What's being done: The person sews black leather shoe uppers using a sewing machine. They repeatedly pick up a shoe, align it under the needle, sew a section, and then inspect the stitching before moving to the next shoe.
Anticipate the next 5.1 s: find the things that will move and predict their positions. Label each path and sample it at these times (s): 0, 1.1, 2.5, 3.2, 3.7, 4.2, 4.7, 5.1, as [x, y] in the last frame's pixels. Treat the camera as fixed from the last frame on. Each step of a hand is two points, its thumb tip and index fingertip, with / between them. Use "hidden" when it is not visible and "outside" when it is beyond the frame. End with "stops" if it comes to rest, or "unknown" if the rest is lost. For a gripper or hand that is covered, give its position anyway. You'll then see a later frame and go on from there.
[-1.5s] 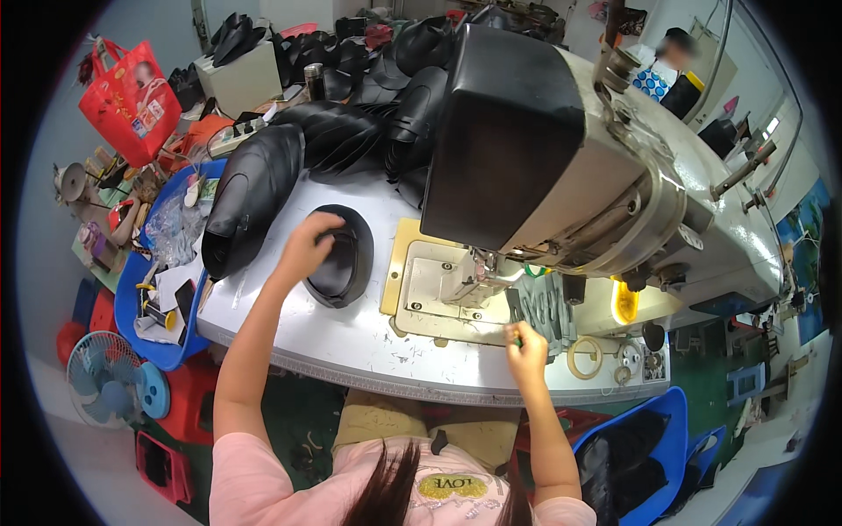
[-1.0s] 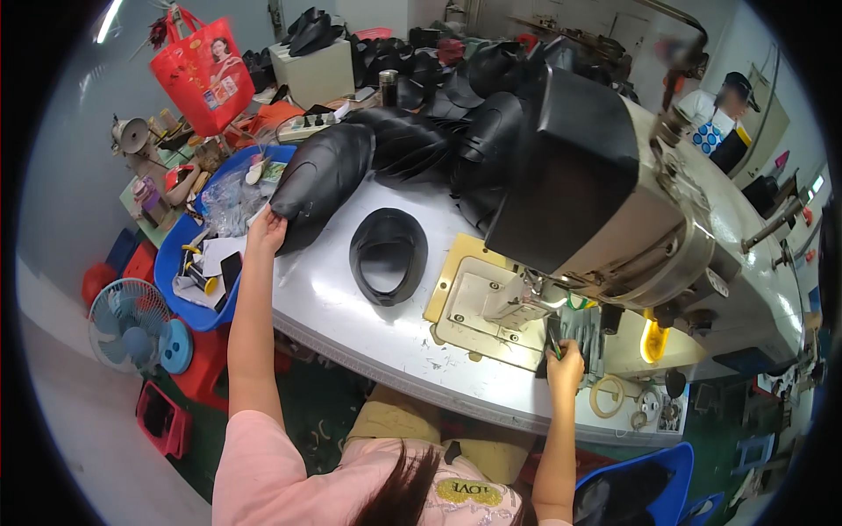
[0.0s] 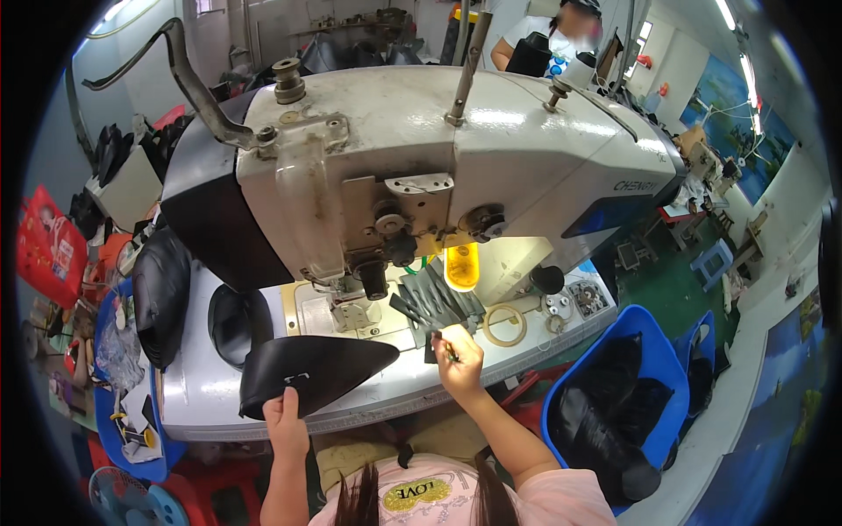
black leather shoe upper: [313, 372] [328, 361] [323, 356] [341, 347] [333, 346] [334, 343] [332, 330] [335, 329]
black leather strap: [432, 346] [367, 408] [332, 376] [315, 382] [303, 322] [302, 319] [296, 305] [298, 304]
small thread snips: [450, 351] [386, 392] [387, 336] [398, 311] [401, 303] [402, 304] [538, 267] [623, 241]
left hand: [285, 390]/[293, 395] [344, 381]/[355, 384] [347, 375]/[341, 366] [335, 336]/[337, 327] [339, 295]/[333, 257] [339, 287]/[334, 243] [331, 271]/[327, 232] [333, 265]/[328, 230]
right hand: [434, 340]/[435, 335] [366, 398]/[371, 409] [357, 372]/[354, 347] [370, 326]/[368, 324] [373, 304]/[379, 310] [374, 305]/[377, 303] [460, 301]/[458, 304] [693, 179]/[694, 177]

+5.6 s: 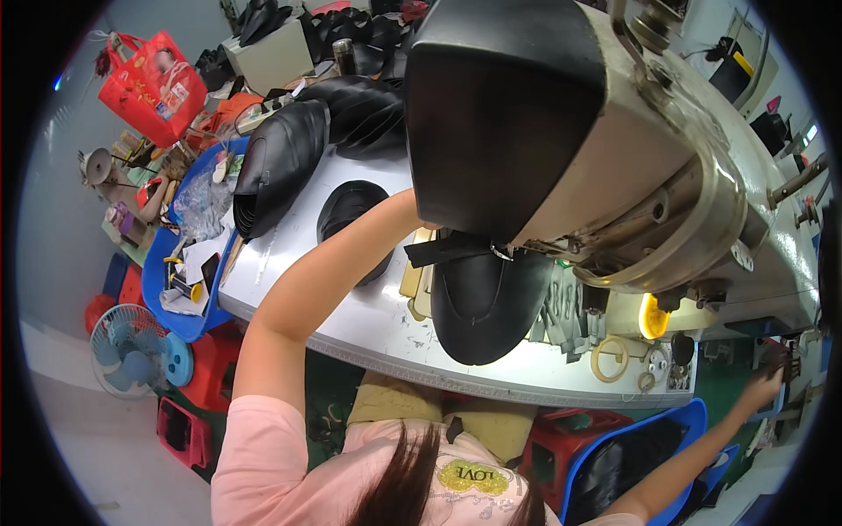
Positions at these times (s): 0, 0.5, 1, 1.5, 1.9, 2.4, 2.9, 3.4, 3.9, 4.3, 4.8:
black leather shoe upper: [484, 299] [483, 308] [489, 311] [490, 303] [488, 315] [435, 332] [434, 328] [424, 330] [475, 333] [444, 311] [437, 309]
black leather strap: [450, 250] [452, 259] [455, 263] [452, 254] [434, 327] hidden hidden hidden [450, 383] [441, 363] [430, 362]
small thread snips: [787, 362] [789, 362] [791, 362] [794, 362] [709, 385] [455, 379] [478, 372] [492, 367] [566, 338] [540, 354] [506, 374]
left hand: [508, 226]/[512, 191] [508, 250]/[516, 220] [505, 264]/[512, 239] [502, 240]/[512, 220] [474, 305]/[487, 276] [432, 353]/[440, 300] [425, 358]/[420, 344] [415, 347]/[397, 361] [429, 363]/[453, 356] [415, 344]/[442, 345] [397, 343]/[429, 335]
right hand: [766, 354]/[773, 346] [680, 366]/[678, 351] [802, 324]/[802, 323] [783, 350]/[783, 345] [616, 349]/[615, 334] [457, 388]/[465, 381] [482, 379]/[488, 374] [492, 379]/[498, 368] [535, 337]/[542, 321] [509, 362]/[503, 358] [471, 377]/[478, 384]

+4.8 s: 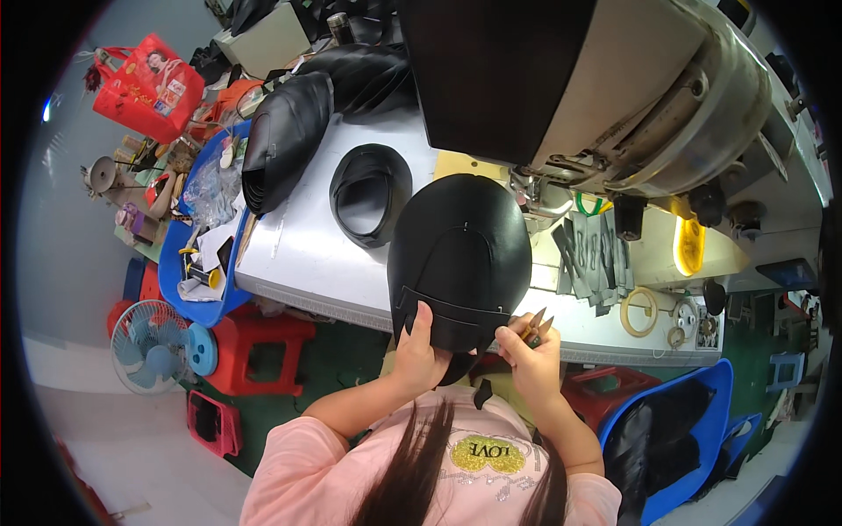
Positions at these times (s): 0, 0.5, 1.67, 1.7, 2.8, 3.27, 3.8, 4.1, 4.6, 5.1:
black leather shoe upper: [459, 263] [473, 270] [507, 298] [507, 298] [505, 304] [498, 302] [507, 289] [505, 287] stops
black leather strap: [455, 320] [464, 320] [496, 335] [495, 335] [496, 337] [489, 338] [496, 321] [494, 319] [492, 320] [488, 325]
small thread snips: [535, 329] [532, 313] [567, 311] [566, 311] [577, 312] [575, 304] [572, 295] [568, 292] stops
left hand: [420, 301]/[453, 291] [425, 298]/[465, 294] [481, 349]/[499, 334] [481, 349]/[498, 335] [443, 303]/[458, 286] [439, 316]/[470, 291] [482, 339]/[499, 328] [487, 332]/[497, 325] [488, 332]/[493, 329] [488, 342]/[493, 327]
right hand: [499, 333]/[507, 341] [498, 332]/[516, 290] [523, 332]/[520, 304] [523, 331]/[520, 304] [538, 337]/[532, 297] [544, 334]/[536, 293] [519, 323]/[522, 282] [516, 323]/[518, 279] stops

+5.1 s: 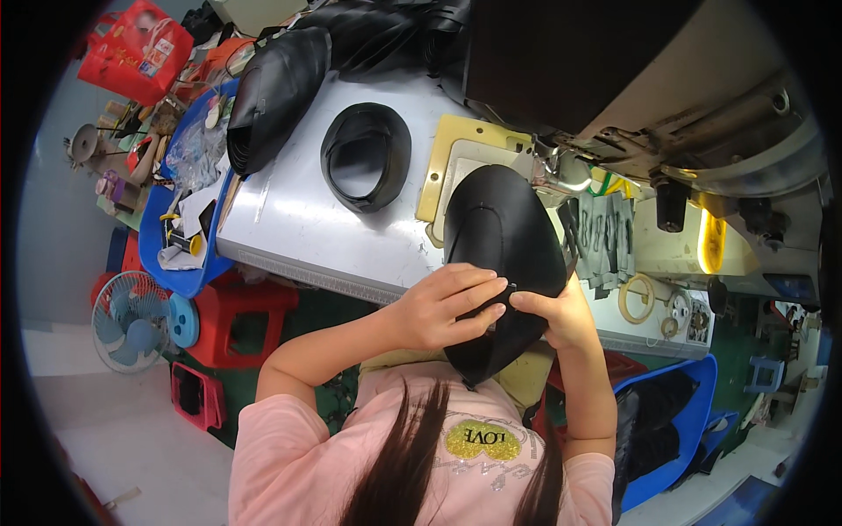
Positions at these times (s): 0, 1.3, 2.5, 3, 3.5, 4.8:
black leather shoe upper: [504, 266] [497, 237] [524, 238] [530, 229] stops
black leather strap: [489, 302] [488, 265] hidden hidden hidden hidden
small thread snips: [571, 268] [567, 241] [603, 221] [587, 230] hidden [801, 327]
left hand: [488, 320]/[496, 305] [480, 286]/[493, 278] [518, 190]/[531, 182] [526, 175]/[524, 174] [515, 166]/[518, 167] [510, 169]/[524, 164]
right hand: [516, 302]/[520, 252] [513, 270]/[519, 221] [569, 218]/[571, 225] [594, 234]/[596, 233] unknown

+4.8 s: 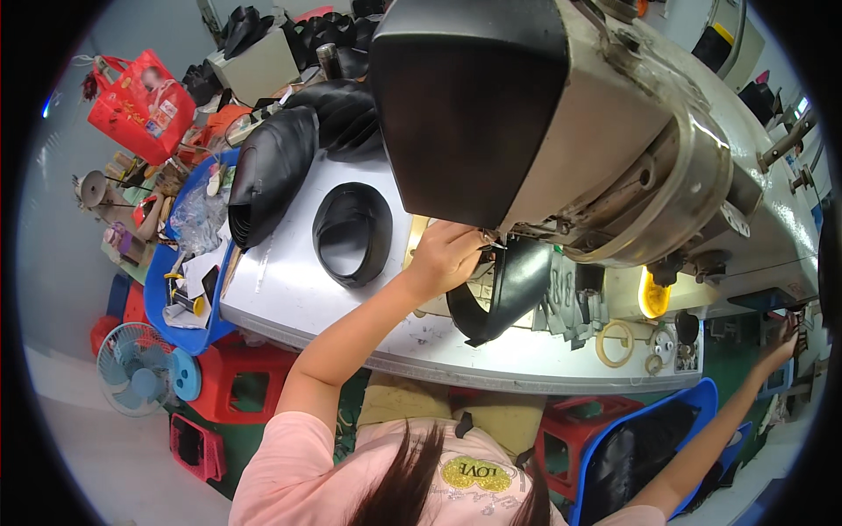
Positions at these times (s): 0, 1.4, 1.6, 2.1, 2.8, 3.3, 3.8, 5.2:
black leather shoe upper: [504, 287] [503, 291] [503, 289] [397, 343] [365, 303] [347, 236] stops
black leather shoe upper: [272, 171] [272, 171] [272, 171] [272, 171] [272, 171] [272, 171] [286, 164] [436, 301]
black leather strap: hidden hidden hidden hidden [347, 292] [360, 228] [360, 228] hidden
small thread snips: [793, 329] hidden [800, 334] [536, 315] [536, 320] [566, 335] [574, 342] [573, 294]
left hand: [477, 243]/[488, 238] [487, 259]/[492, 252] [486, 253]/[489, 248] [404, 309]/[410, 294] [334, 280]/[340, 268] [317, 228]/[315, 210] [242, 192]/[249, 192] [391, 327]/[415, 307]
right hand: [785, 320]/[788, 313] [806, 314]/[809, 310] [794, 333]/[798, 324] [524, 330]/[535, 313] [519, 320]/[534, 316] [565, 333]/[573, 321] [568, 333]/[574, 334] [569, 302]/[579, 290]

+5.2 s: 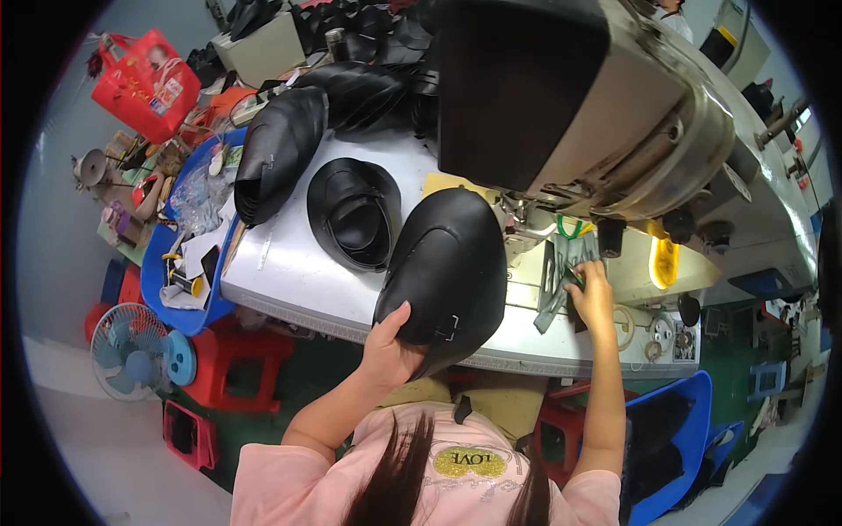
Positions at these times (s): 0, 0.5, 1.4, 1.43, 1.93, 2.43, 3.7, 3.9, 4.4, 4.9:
black leather shoe upper: [443, 279] [432, 265] [451, 269] [453, 268] [507, 263] [504, 262] [508, 255] stops
black leather strap: [575, 302] [493, 348] [406, 290] [408, 287] [452, 211] [463, 219] [463, 210] stops
small thread snips: [575, 277] [568, 330] [539, 309] [539, 305] [562, 269] [561, 260] hidden hidden hidden [792, 311]
left hand: [401, 302]/[423, 283] [395, 307]/[425, 290] [456, 301]/[450, 282] [456, 297]/[451, 279] [502, 231]/[492, 220] [504, 217]/[493, 209] [503, 202]/[499, 195] [500, 200]/[497, 193] [505, 200]/[504, 206] [502, 200]/[495, 191]
right hand: [571, 285]/[580, 274] [531, 323]/[540, 333] [496, 310]/[515, 292] [496, 310]/[510, 293] [529, 264]/[533, 267] [529, 255]/[535, 257] unknown

